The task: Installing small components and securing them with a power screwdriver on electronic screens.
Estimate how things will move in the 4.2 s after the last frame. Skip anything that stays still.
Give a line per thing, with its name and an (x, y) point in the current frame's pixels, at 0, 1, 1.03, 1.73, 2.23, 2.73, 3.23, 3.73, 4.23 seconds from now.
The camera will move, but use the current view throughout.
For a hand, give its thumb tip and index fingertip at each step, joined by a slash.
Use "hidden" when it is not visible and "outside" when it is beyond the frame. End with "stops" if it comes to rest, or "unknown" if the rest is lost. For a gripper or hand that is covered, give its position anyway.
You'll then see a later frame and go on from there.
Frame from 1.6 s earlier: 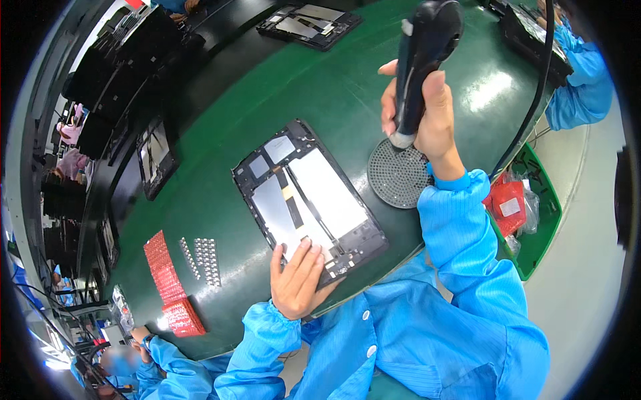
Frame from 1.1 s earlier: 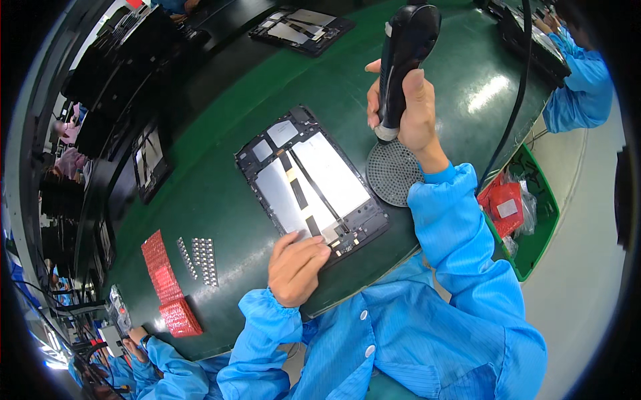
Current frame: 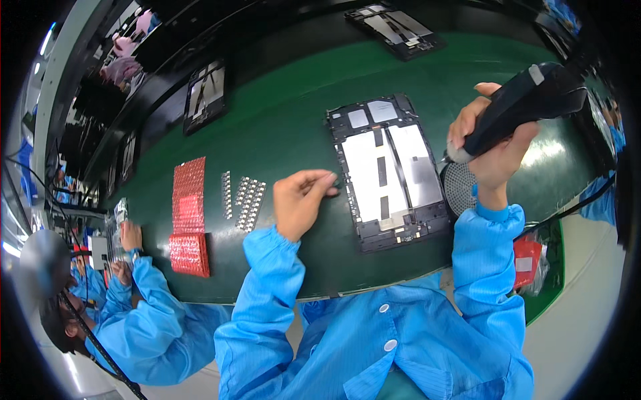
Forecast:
black power screwdriver: (511, 108) (341, 82) (340, 82) (331, 88) (343, 91) (532, 107) (506, 106) (503, 108) (461, 77)
sheet of small metal clips: (249, 202) (249, 202) (249, 202) (249, 202) (254, 197) (286, 199) (303, 194) (281, 186) (265, 194)
left hand: (330, 177)/(331, 176) (344, 155)/(341, 155) (344, 155)/(341, 155) (343, 153)/(340, 153) (258, 199)/(241, 195) (281, 202)/(269, 188) (293, 193)/(289, 191) (285, 190)/(285, 190) (342, 189)/(342, 183)
right hand: (542, 130)/(475, 80) (353, 79)/(315, 84) (353, 80)/(315, 85) (335, 107)/(310, 99) (346, 100)/(317, 97) (557, 122)/(498, 70) (523, 114)/(479, 88) (515, 114)/(476, 93) (506, 90)/(405, 53)

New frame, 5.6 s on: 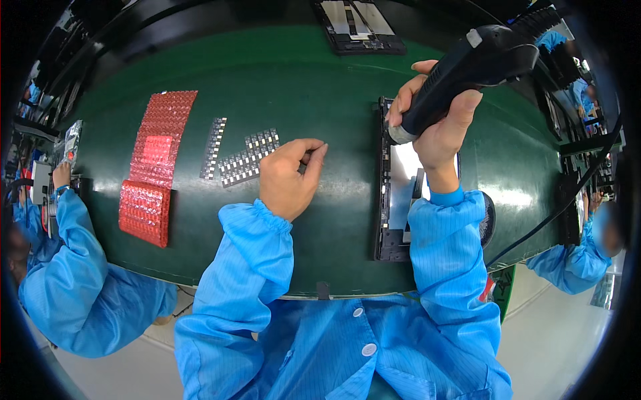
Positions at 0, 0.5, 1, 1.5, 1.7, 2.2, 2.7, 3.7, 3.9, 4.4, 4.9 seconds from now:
black power screwdriver: (456, 80) (460, 85) (525, 170) (471, 167) (453, 162) (456, 157) (454, 135) (539, 204) (533, 202) (531, 197) (545, 205)
tablet screen assembly: (416, 180) (416, 180) (422, 182) (475, 95) (453, 46) (483, 60) (483, 60) hidden hidden hidden hidden
tablet screen assembly: (357, 23) (357, 23) (357, 23) (357, 23) (357, 23) (307, 13) (314, 10) (399, 199) (397, 195) (403, 195) (403, 195)
left hand: (323, 150)/(319, 146) (311, 154)/(321, 147) (385, 261)/(401, 233) (412, 119)/(413, 104) (402, 74)/(399, 56) (271, 39)/(276, 34) (293, 17)/(303, 4) (368, 275)/(385, 255) (379, 274)/(392, 248) (375, 252)/(390, 248) (340, 193)/(342, 184)
right hand: (481, 96)/(411, 66) (489, 101)/(426, 66) (554, 187)/(504, 133) (488, 188)/(435, 178) (465, 180)/(429, 182) (475, 185)/(435, 186) (466, 159)/(432, 165) (550, 221)/(520, 175) (543, 221)/(512, 175) (541, 218)/(506, 172) (553, 230)/(521, 170)

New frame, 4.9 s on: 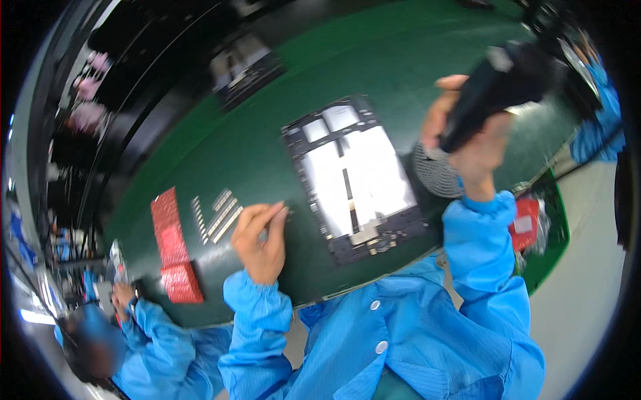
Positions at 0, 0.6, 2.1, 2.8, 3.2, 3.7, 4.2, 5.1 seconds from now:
black power screwdriver: (486, 95) (314, 72) (293, 96) (491, 87) (476, 86) (463, 84) (320, 57) (294, 85)
sheet of small metal clips: (224, 215) (224, 215) (224, 215) (229, 216) (235, 216) (238, 205) (232, 217) (232, 217)
left hand: (283, 211)/(279, 204) (307, 170)/(302, 164) (305, 169)/(305, 171) (225, 212)/(215, 205) (228, 212)/(221, 205) (246, 211)/(240, 211) (315, 208)/(312, 201) (308, 205)/(306, 199)
right hand: (513, 120)/(433, 78) (255, 148)/(262, 104) (258, 154)/(258, 131) (433, 103)/(443, 73) (415, 113)/(429, 85) (404, 118)/(418, 93) (269, 129)/(274, 94) (259, 144)/(260, 119)

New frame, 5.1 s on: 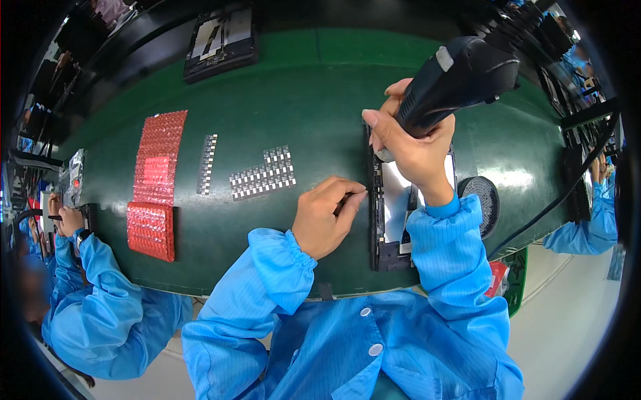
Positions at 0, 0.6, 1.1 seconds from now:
black power screwdriver: (446, 90) (444, 84) (518, 149)
tablet screen assembly: (411, 195) (411, 195) (409, 175)
left hand: (359, 196)/(359, 189) (349, 189)/(361, 182) (399, 257)/(406, 234)
right hand: (368, 115)/(385, 92) (373, 110)/(390, 85) (539, 165)/(500, 103)

